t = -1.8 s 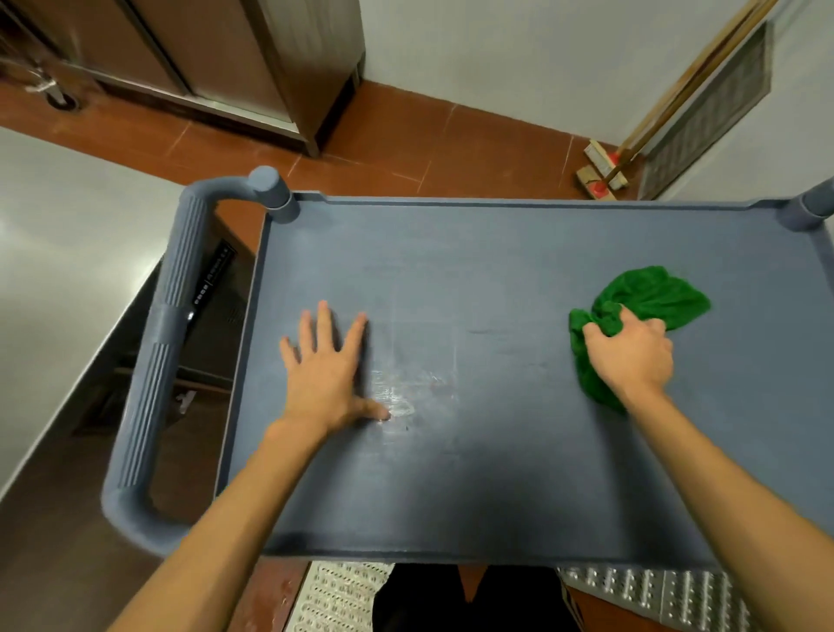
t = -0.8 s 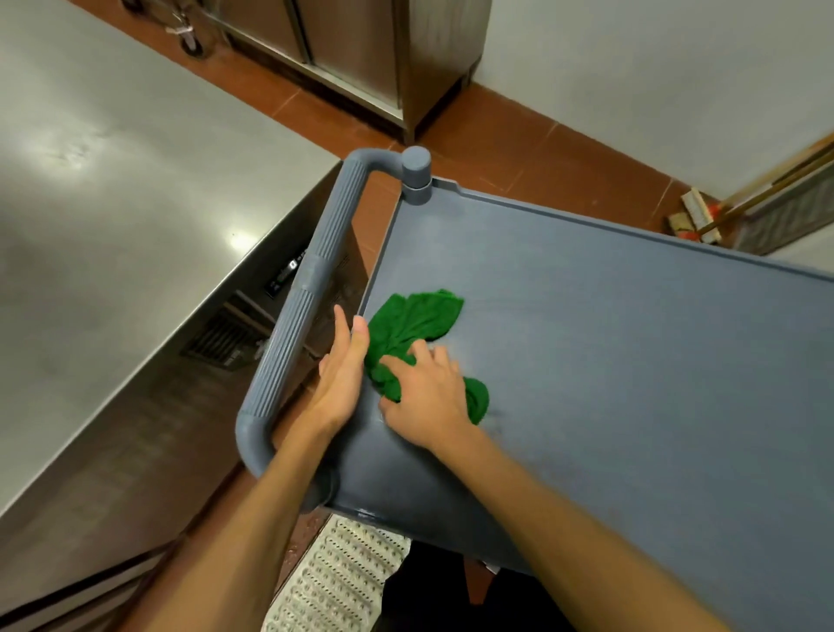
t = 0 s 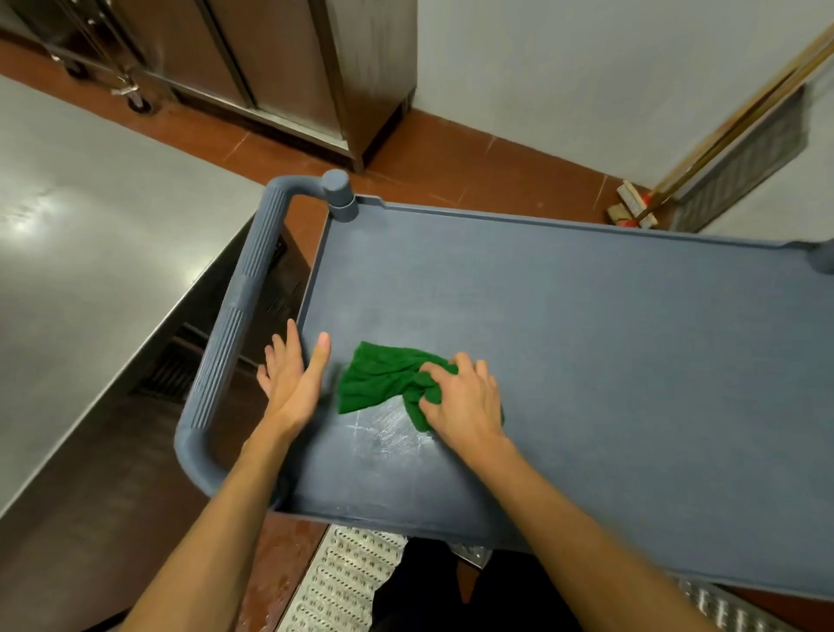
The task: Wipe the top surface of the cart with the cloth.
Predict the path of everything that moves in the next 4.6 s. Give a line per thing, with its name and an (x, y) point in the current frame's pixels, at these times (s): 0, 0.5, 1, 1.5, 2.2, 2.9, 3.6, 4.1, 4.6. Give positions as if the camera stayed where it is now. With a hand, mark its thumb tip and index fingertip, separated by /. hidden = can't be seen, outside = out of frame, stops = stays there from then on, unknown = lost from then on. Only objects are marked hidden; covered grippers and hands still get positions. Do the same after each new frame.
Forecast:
green cleaning cloth: (407, 382) (487, 339) (366, 378) (370, 404) (662, 434) (798, 459) (544, 425) (415, 411) (369, 410)
left hand: (323, 338)/(290, 321) (308, 351)/(266, 345) (306, 363)/(268, 357) (327, 369)/(278, 357) (319, 378)/(269, 362) (315, 375)/(264, 363) (322, 383)/(264, 365) (320, 383)/(268, 367) (325, 395)/(283, 365)
right hand: (422, 397)/(423, 367) (490, 367)/(508, 340) (323, 449)/(339, 389) (386, 470)/(387, 417) (684, 485)/(704, 451) (797, 496)/(819, 487) (489, 456)/(519, 415) (351, 444)/(388, 404) (328, 480)/(329, 434)

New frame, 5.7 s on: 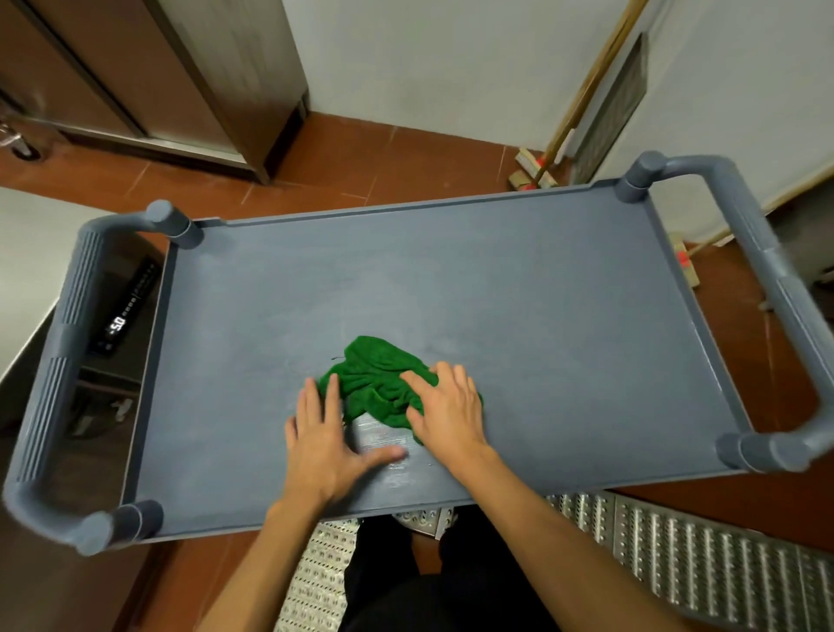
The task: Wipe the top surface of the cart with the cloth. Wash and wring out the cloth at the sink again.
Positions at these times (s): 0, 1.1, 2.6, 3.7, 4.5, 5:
green cleaning cloth: (382, 383) (560, 348) (211, 450) outside hidden hidden
left hand: (401, 445)/(328, 378) (323, 457)/(274, 431) (175, 398)/(235, 396) outside/(41, 526) unknown
right hand: (412, 419)/(410, 381) (572, 358)/(589, 336) (214, 427)/(192, 413) outside unknown

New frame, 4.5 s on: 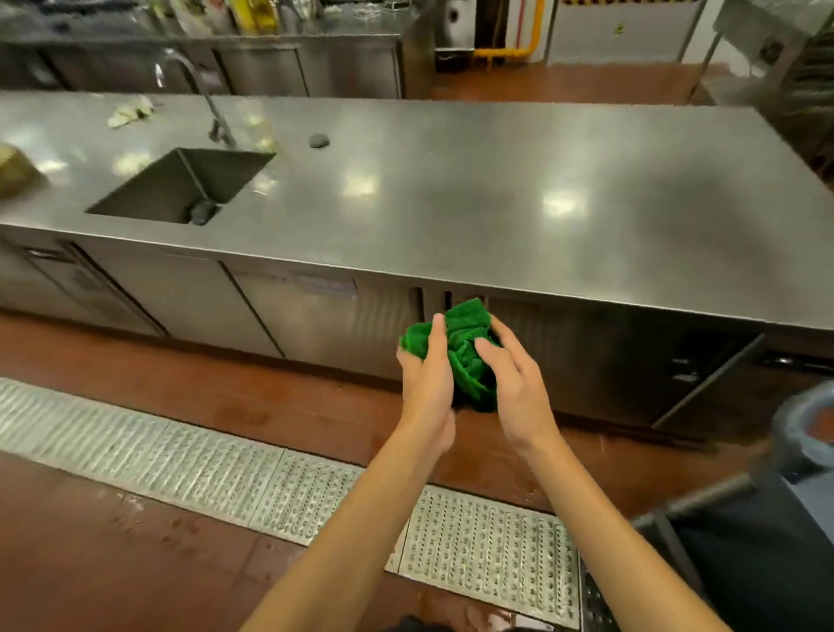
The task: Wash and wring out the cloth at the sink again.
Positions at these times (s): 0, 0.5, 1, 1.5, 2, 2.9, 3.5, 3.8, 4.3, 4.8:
green cleaning cloth: (463, 349) (224, 322) (190, 233) (185, 204) (117, 130) (142, 102) (149, 118) (143, 112) (138, 102) (149, 114)
left hand: (441, 321)/(424, 330) (176, 287)/(218, 299) (170, 206)/(185, 227) (168, 200)/(185, 208) (108, 115)/(127, 135) (133, 92)/(137, 95) (129, 94)/(124, 109) (122, 90)/(155, 109) (129, 91)/(143, 96) (141, 102)/(145, 110)
right hand: (475, 341)/(474, 308) (218, 301)/(212, 277) (175, 204)/(176, 214) (170, 178)/(185, 174) (93, 113)/(112, 130) (141, 88)/(140, 96) (125, 83)/(141, 107) (142, 93)/(145, 95) (108, 79)/(128, 84) (148, 96)/(149, 102)

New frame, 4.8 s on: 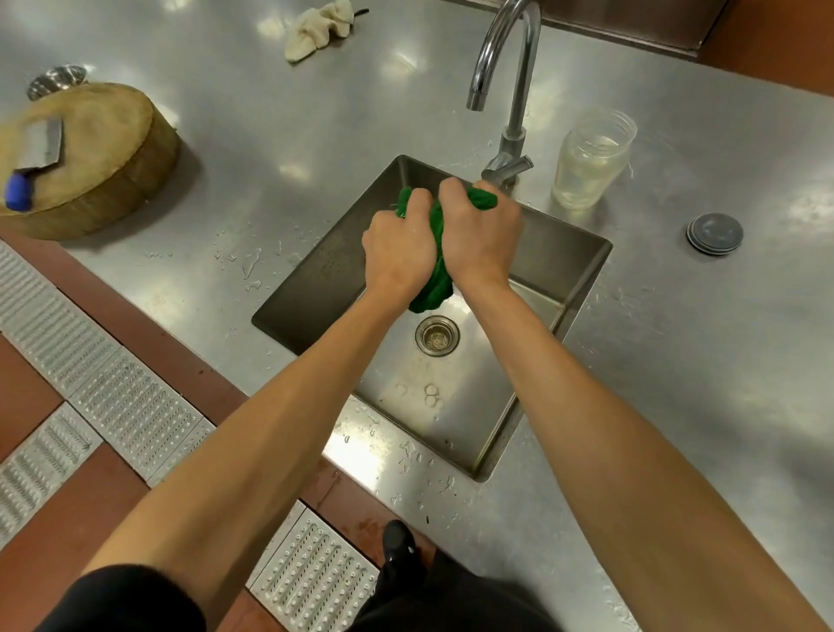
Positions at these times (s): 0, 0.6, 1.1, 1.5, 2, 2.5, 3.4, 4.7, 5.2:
green cleaning cloth: (437, 245) (418, 257) (412, 284) (414, 271) (455, 278) (426, 249) (446, 275) (452, 306) (491, 408)
left hand: (418, 195)/(430, 232) (448, 212)/(466, 241) (449, 326)/(460, 293) (445, 324)/(441, 302) (451, 295)/(437, 280) (426, 288)/(407, 278) (441, 294)/(424, 280) (451, 321)/(457, 304) (468, 417)/(471, 387)
right hand: (447, 187)/(451, 219) (420, 251)/(440, 198) (444, 308)/(390, 209) (437, 291)/(428, 211) (463, 319)/(463, 301) (462, 289)/(460, 185) (443, 281)/(457, 275) (458, 349)/(491, 300) (522, 463)/(564, 399)

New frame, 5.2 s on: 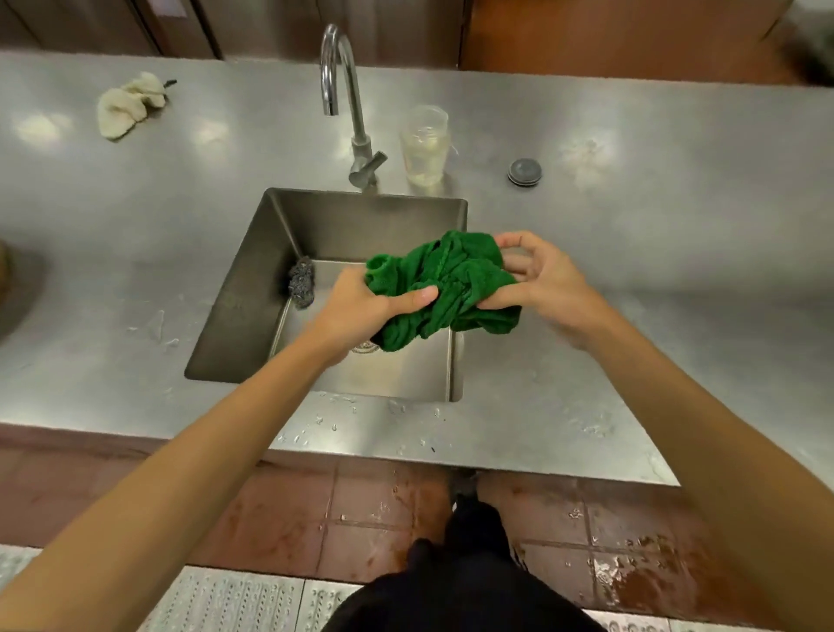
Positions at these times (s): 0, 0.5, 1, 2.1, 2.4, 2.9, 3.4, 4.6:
green cleaning cloth: (444, 285) (671, 396) outside hidden hidden hidden hidden hidden
left hand: (433, 294)/(424, 283) (657, 334)/(643, 331) outside unknown
right hand: (480, 309)/(485, 256) (738, 376)/(733, 324) outside unknown

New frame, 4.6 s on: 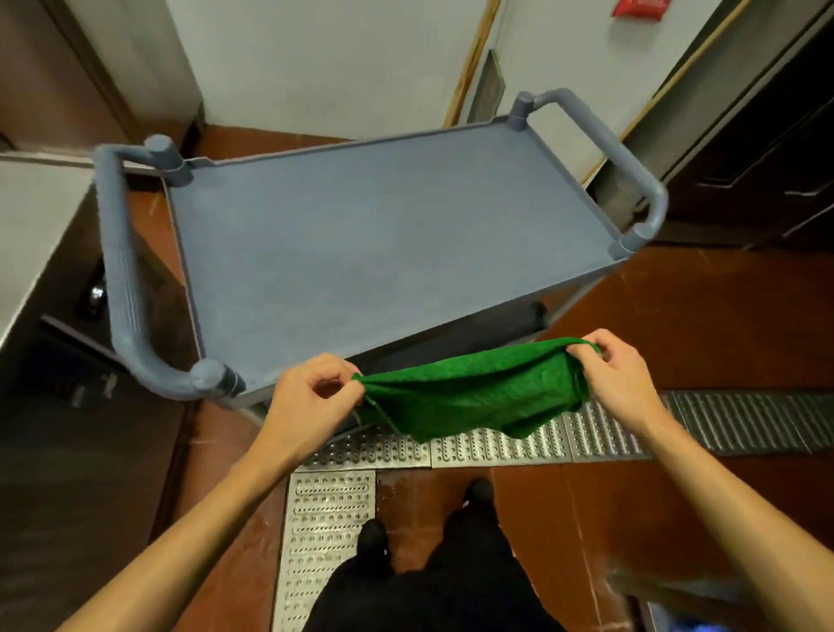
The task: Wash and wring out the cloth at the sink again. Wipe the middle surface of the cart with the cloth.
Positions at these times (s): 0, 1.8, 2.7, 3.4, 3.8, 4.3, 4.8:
green cleaning cloth: (476, 391) (369, 346) (368, 365) (360, 351) (349, 324) (332, 297) (332, 309)
left hand: (360, 384)/(357, 402) (287, 298)/(289, 305) (284, 355)/(246, 358) (283, 355)/(251, 357) (283, 354)/(253, 356) (278, 348)/(253, 355) (273, 350)/(241, 353)
right hand: (572, 344)/(572, 357) (408, 280)/(403, 287) (354, 379)/(347, 342) (322, 348)/(325, 315) (310, 317)/(314, 289) (291, 286)/(308, 261) (305, 315)/(306, 287)

